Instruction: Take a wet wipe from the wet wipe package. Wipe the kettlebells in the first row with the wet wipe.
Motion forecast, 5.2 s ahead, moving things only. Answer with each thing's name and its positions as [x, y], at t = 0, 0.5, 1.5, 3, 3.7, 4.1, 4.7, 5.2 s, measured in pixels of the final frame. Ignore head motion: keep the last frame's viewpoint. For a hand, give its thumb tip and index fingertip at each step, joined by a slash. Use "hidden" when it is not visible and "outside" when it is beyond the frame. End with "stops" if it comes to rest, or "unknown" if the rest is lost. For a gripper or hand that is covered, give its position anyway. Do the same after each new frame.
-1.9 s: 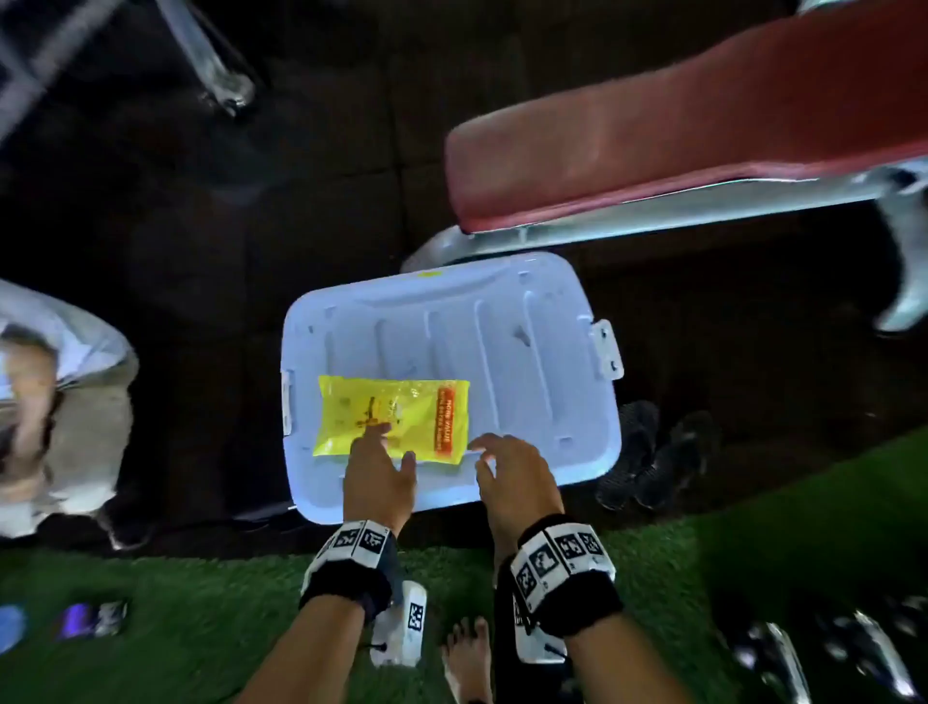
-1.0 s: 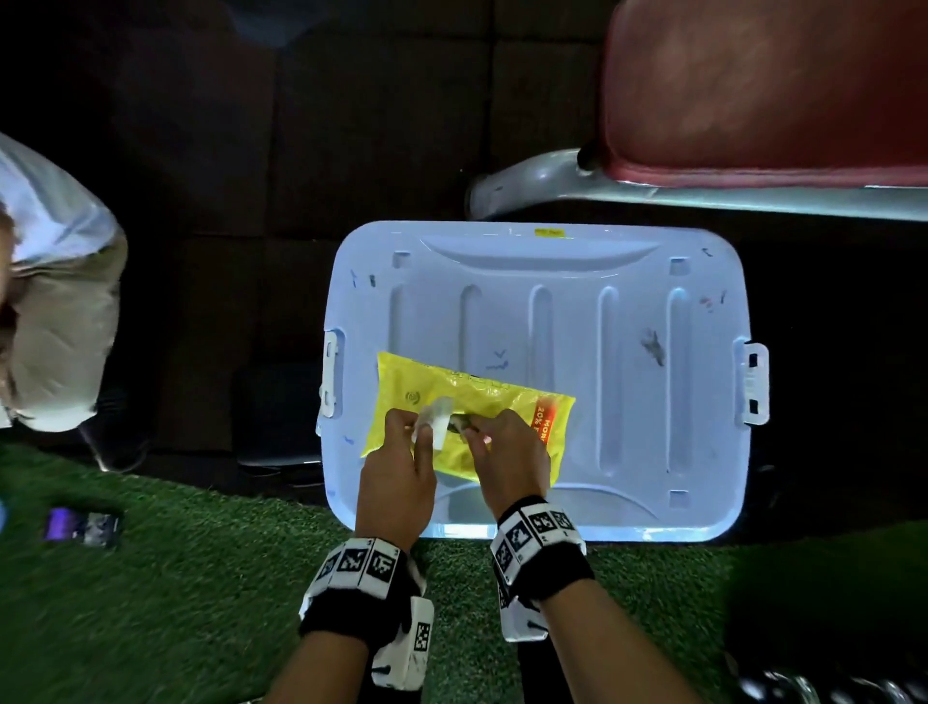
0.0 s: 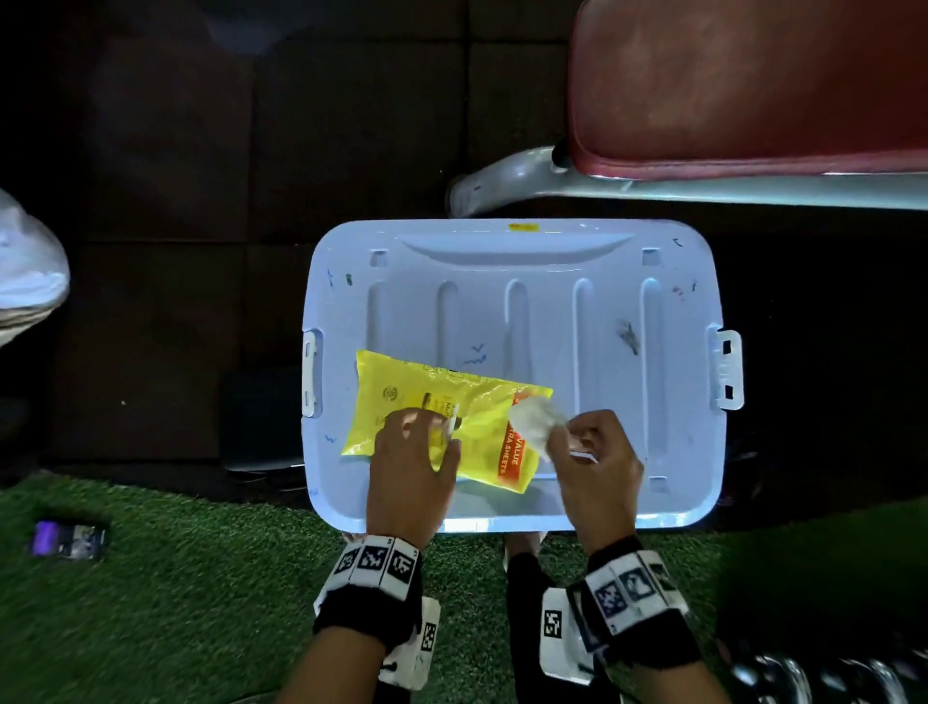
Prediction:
yellow wet wipe package: [447, 420] [458, 418] [670, 584] hidden hidden hidden hidden hidden
white wet wipe: [536, 421] [512, 426] outside outside outside outside outside outside
small black kettlebell, chrome handle: hidden hidden outside [779, 695] outside outside outside outside
left hand: [453, 444]/[445, 431] [487, 471]/[477, 411] outside [737, 681]/[767, 666] [740, 686]/[771, 680] [739, 685]/[780, 682] [775, 688]/[776, 689] outside
right hand: [557, 430]/[568, 432] [518, 450]/[516, 443] outside outside outside outside outside outside

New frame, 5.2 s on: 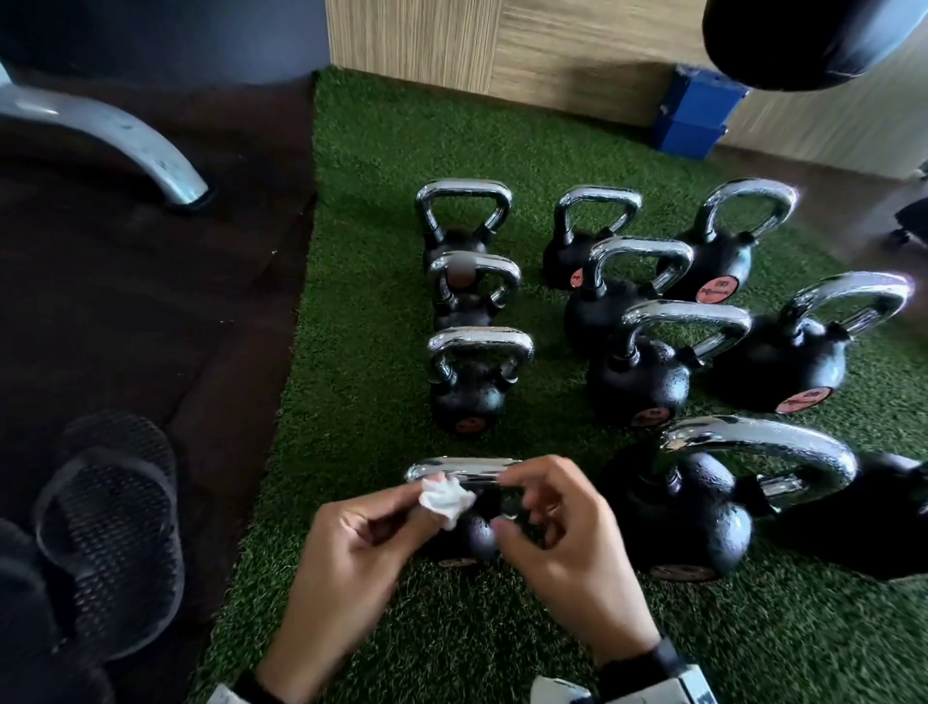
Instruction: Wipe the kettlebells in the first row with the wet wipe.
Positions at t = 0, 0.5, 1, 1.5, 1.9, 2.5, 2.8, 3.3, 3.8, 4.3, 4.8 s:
white wet wipe: [445, 499] [456, 466] [402, 477] [410, 494] [465, 445] [463, 428] [466, 442] [465, 543] [452, 540] [470, 487] [505, 447]
small black kettlebell, chrome handle: [464, 515] [471, 510] [466, 511] [471, 505] [478, 498] stops
left hand: [444, 516]/[450, 482] [451, 480]/[459, 450] [392, 497]/[401, 459] [413, 508]/[406, 483] [462, 453]/[461, 436] [468, 431]/[472, 418] [467, 457]/[469, 441] [474, 548]/[479, 529] [436, 540]/[461, 522] [471, 503]/[439, 459] [505, 578]/[471, 446]
right hand: [498, 531]/[502, 487] [479, 512]/[496, 507] [484, 514]/[498, 507] [483, 528]/[505, 516] [492, 524]/[487, 499] [462, 506]/[470, 489] [460, 504]/[465, 485] [462, 514]/[474, 491] [476, 509]/[480, 483] [473, 496]/[476, 452] [499, 456]/[506, 436]

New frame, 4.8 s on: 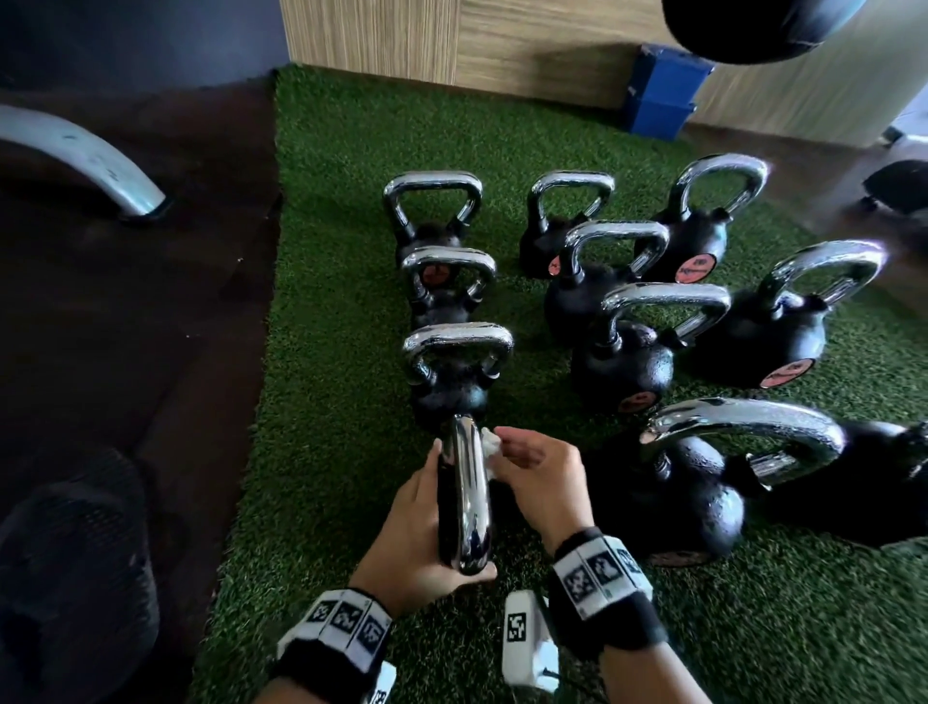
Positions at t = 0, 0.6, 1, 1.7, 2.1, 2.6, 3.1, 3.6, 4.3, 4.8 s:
white wet wipe: [490, 446] [483, 430] [477, 464] [455, 554] [468, 552] [471, 557] [456, 506] [481, 468] [449, 468] [499, 469]
left hand: [499, 581]/[455, 447] [486, 569]/[458, 439] [480, 566]/[465, 440] [460, 539]/[468, 453] [474, 576]/[482, 467] [475, 588]/[460, 448] [473, 582]/[466, 467] [470, 587]/[476, 457] [470, 585]/[466, 450] [470, 569]/[437, 491]
right hand: [484, 456]/[490, 434] [478, 436]/[471, 417] [476, 462]/[472, 443] [457, 537]/[460, 531] [463, 530]/[449, 537] [453, 540]/[442, 544] [461, 520]/[447, 502] [466, 484]/[482, 469] [456, 456]/[477, 462] [504, 454]/[464, 421]

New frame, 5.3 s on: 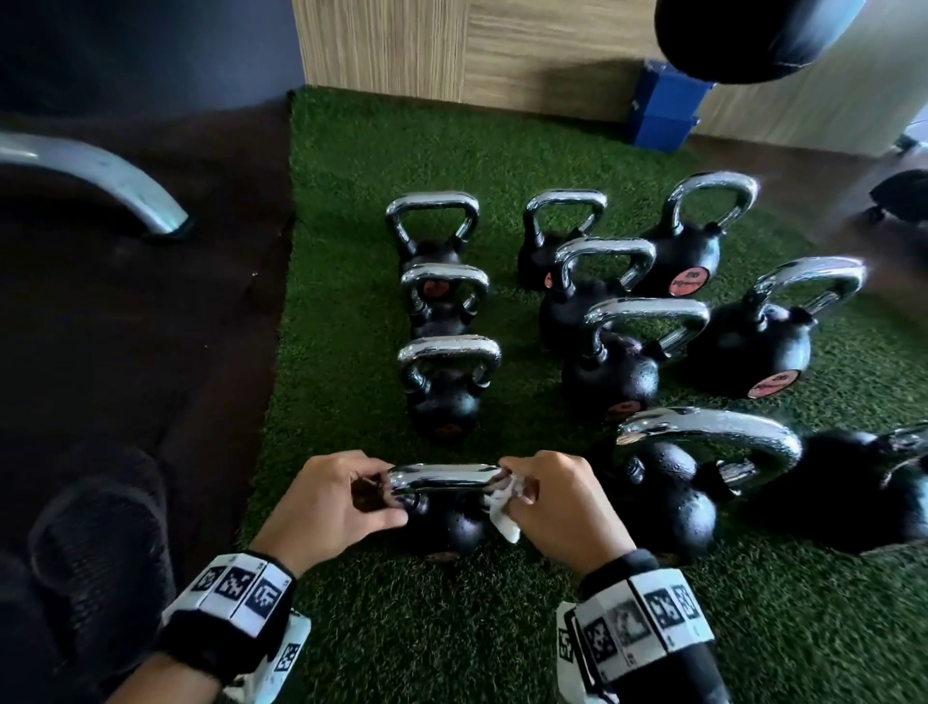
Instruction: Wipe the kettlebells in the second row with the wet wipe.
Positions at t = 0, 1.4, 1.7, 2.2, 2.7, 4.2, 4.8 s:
white wet wipe: [503, 508] [469, 321] [454, 330] [492, 341] [490, 385] [434, 338] [394, 355]
small black kettlebell, chrome handle: [444, 505] hidden hidden [447, 467] stops
small black kettlebell, chrome handle: [447, 386] [441, 381] [438, 383] [444, 380] [448, 375] [452, 368] [445, 376]
left hand: [406, 524]/[402, 480] [447, 403]/[446, 372] [445, 399]/[447, 366] [446, 400]/[445, 371] [447, 401]/[449, 377] [432, 342]/[447, 327] [394, 359]/[399, 342]
right hand: [516, 496]/[496, 463] [471, 331]/[462, 306] [453, 334]/[440, 318] [504, 340]/[488, 331] [495, 386]/[494, 382] [459, 389]/[472, 380] [462, 388]/[474, 384]

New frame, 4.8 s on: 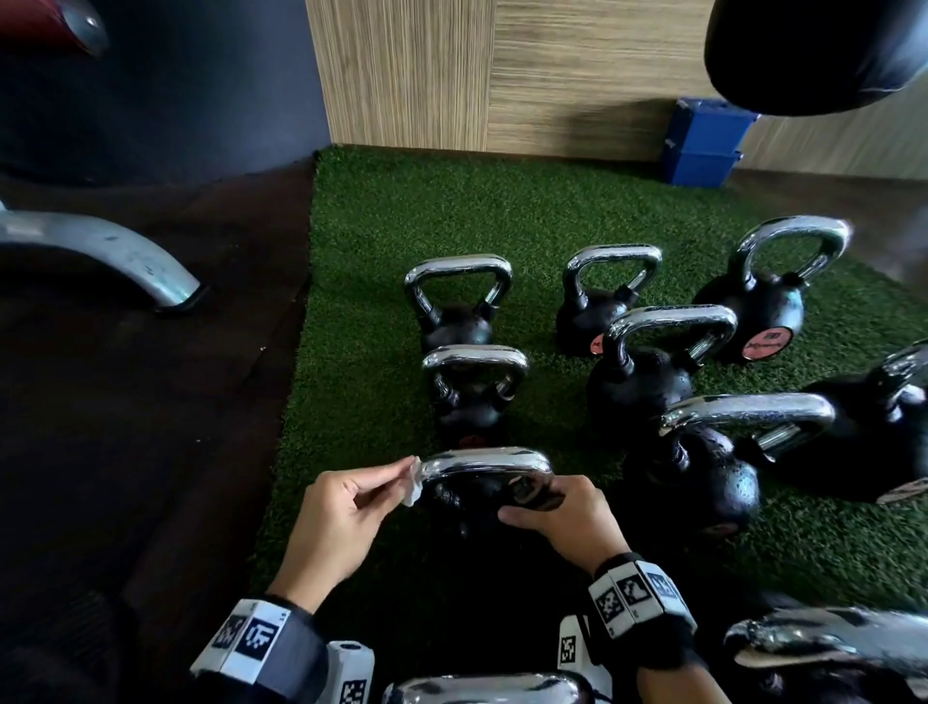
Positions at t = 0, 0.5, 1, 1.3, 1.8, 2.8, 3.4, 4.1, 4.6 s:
white wet wipe: [412, 480] [424, 509] [469, 449] [471, 455] [475, 434] [466, 548] [453, 440] [518, 453] [502, 428]
left hand: [412, 486]/[418, 460] [427, 515]/[426, 495] [476, 450]/[470, 436] [475, 454]/[472, 440] [476, 435]/[483, 415] [475, 552]/[477, 526] [437, 445]/[447, 426] [477, 583]/[476, 442] [505, 564]/[481, 438]
right hand: [500, 513]/[515, 503] [499, 515]/[515, 501] [516, 552]/[510, 552] [481, 505]/[492, 481] [480, 504]/[486, 491] [482, 503]/[483, 491] [464, 452]/[458, 416] [517, 451]/[523, 438] [500, 431]/[498, 415]

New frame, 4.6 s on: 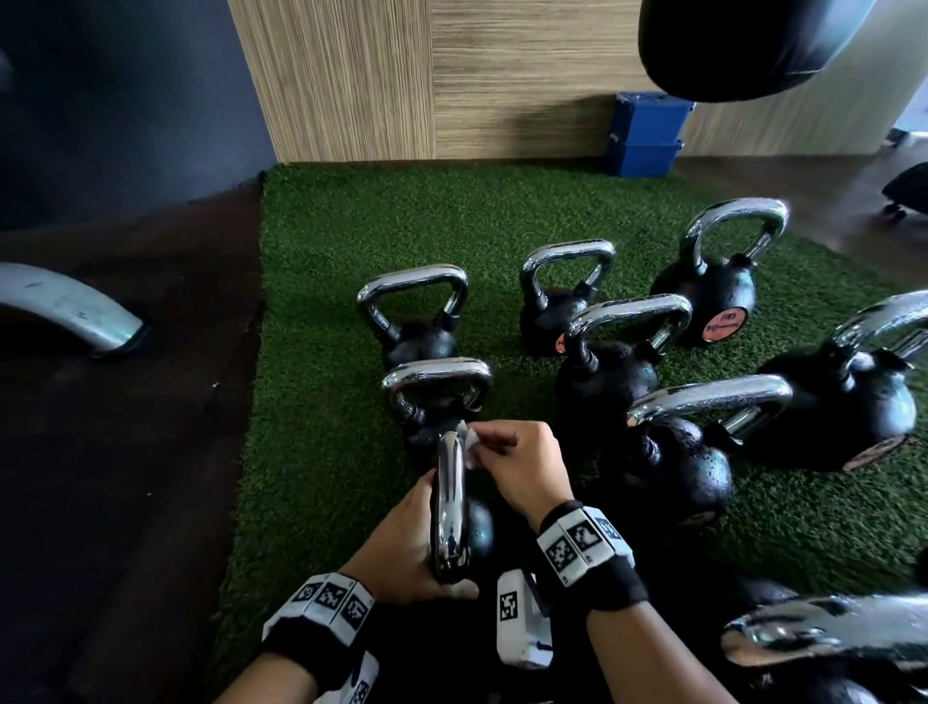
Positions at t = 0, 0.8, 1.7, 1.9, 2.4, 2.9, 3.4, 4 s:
white wet wipe: [470, 443] [450, 500] [452, 541] [455, 548] [462, 539] [458, 483] [475, 458] [483, 488]
small black kettlebell, chrome handle: [457, 512] [443, 495] [437, 502] [443, 510] [449, 512] [454, 513] [455, 515] [451, 520]
left hand: [485, 588]/[450, 455] [469, 573]/[460, 473] [462, 583]/[466, 494] [460, 592]/[472, 485] [457, 599]/[463, 502] [456, 604]/[472, 478] [458, 606]/[464, 466] [460, 619]/[449, 464]
right hand: [468, 446]/[464, 430] [447, 505]/[451, 484] [454, 529]/[438, 523] [463, 539]/[437, 538] [450, 543]/[431, 537] [456, 497]/[453, 485] [461, 472]/[478, 470] [482, 483]/[480, 465]

